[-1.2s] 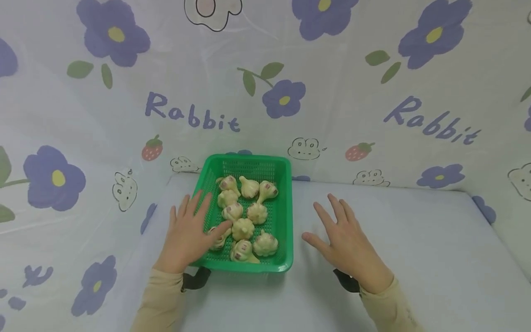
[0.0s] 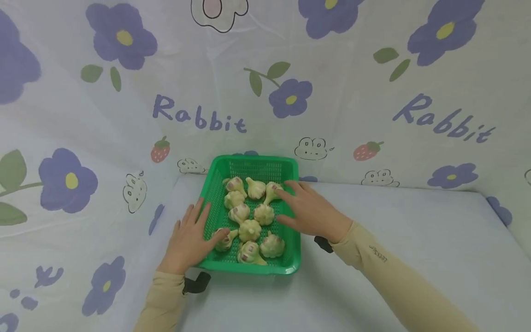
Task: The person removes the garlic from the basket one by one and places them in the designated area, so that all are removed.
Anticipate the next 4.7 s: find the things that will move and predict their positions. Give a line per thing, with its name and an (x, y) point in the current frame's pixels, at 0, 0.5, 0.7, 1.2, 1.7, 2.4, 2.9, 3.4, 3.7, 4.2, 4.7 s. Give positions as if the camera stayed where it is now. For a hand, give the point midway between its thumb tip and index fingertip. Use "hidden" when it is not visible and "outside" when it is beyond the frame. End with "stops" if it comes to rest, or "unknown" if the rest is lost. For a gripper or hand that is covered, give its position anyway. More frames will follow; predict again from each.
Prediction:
round garlic bulb: (264, 214) (264, 214) (264, 214) (259, 214) hidden hidden hidden (260, 196) (270, 194) (291, 188) (312, 184)
right hand: (279, 200) (265, 196) (262, 198) (260, 201) (261, 207) (262, 211) (262, 207) (263, 194) (272, 192) (292, 188) (310, 184)

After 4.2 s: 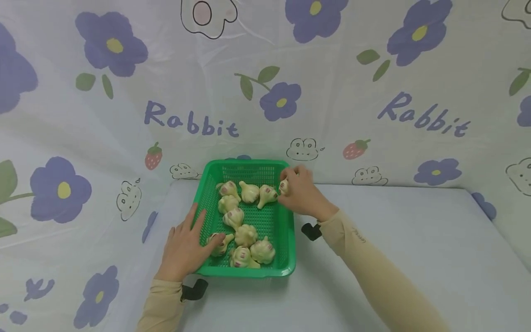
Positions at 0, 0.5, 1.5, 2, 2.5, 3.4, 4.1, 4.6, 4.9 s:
round garlic bulb: (285, 187) (305, 183) (302, 182) (299, 189) (297, 194) (298, 193) (300, 195) stops
right hand: (285, 187) (303, 183) (301, 182) (298, 188) (298, 191) (297, 192) (304, 188) (304, 183) (302, 181)

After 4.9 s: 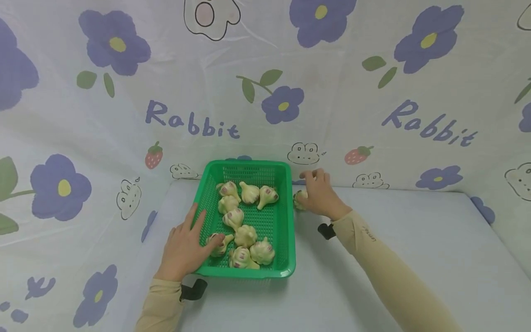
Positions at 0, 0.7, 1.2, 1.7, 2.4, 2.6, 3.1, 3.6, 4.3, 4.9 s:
long-stemmed garlic bulb: (268, 195) (268, 195) (268, 195) (268, 195) (268, 195) (261, 202) (258, 202) (258, 203) (258, 194) (258, 185)
right hand: (303, 184) (278, 181) (270, 179) (263, 181) (262, 182) (262, 184) (261, 192) (262, 193) (264, 184) (263, 182)

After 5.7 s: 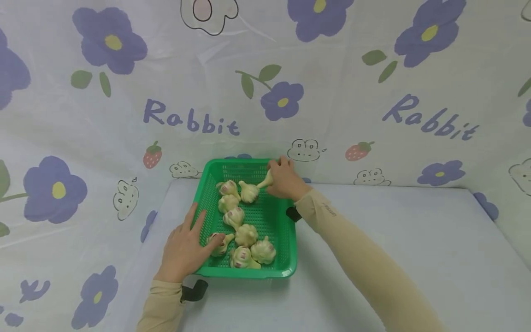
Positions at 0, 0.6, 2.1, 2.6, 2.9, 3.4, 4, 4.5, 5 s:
long-stemmed garlic bulb: (270, 178) (291, 175) (331, 179) (329, 191) (327, 197) (325, 200) stops
right hand: (274, 177) (292, 175) (327, 180) (326, 191) (323, 195) (322, 197) (322, 184) (317, 178) (300, 178)

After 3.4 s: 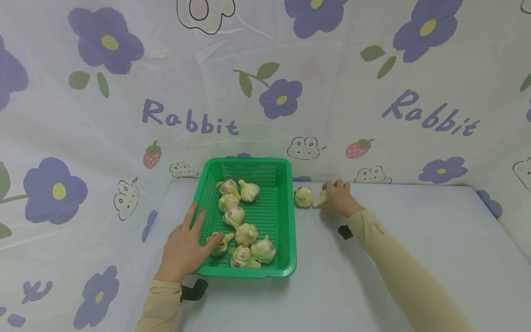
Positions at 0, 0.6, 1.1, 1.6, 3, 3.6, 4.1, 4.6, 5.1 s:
right hand: (322, 195) (322, 182) (317, 176) (300, 176) (260, 178) (255, 179) (252, 182) (253, 183) (250, 188)

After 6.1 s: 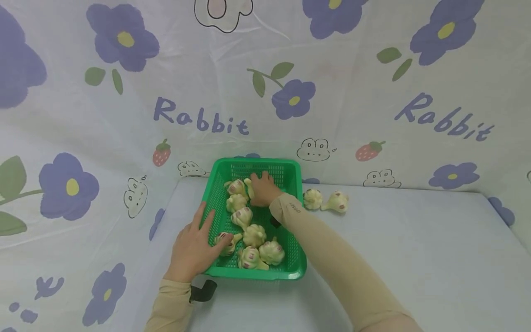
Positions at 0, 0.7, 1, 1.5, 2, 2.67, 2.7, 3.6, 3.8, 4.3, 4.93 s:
short-stemmed garlic bulb: (251, 189) (249, 176) (250, 178) (257, 178) (271, 180) (294, 179) (296, 179) (335, 175) (344, 175) (368, 175) (367, 187)
right hand: (257, 186) (254, 176) (255, 177) (261, 178) (273, 179) (295, 178) (297, 178) (334, 175) (341, 174) (362, 175) (361, 185)

